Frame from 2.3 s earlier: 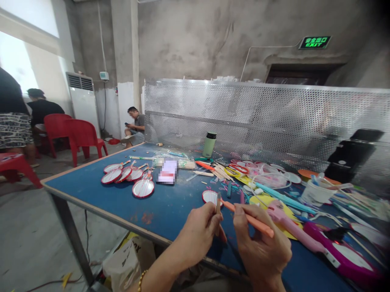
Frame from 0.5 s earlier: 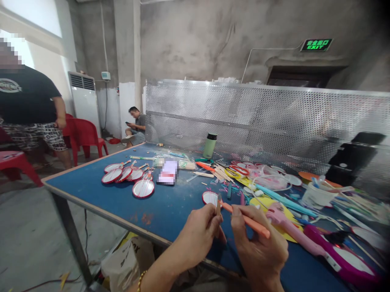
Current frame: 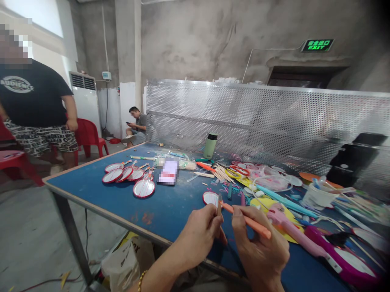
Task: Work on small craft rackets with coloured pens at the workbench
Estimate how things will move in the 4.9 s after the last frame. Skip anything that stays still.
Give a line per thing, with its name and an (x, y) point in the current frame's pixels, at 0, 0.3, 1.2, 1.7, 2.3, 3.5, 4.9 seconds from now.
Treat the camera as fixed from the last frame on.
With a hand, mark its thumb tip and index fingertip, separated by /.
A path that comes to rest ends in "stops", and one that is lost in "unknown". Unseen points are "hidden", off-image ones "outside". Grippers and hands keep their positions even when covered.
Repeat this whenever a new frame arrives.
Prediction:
orange marker pen: (246, 221) (246, 219) (246, 222) (249, 222) (253, 225) (257, 225) (248, 225)
right hand: (238, 208)/(233, 211) (237, 208)/(233, 210) (238, 208)/(234, 213) (240, 209)/(236, 212) (246, 211)/(241, 216) (251, 211)/(244, 216) (240, 214)/(234, 216)

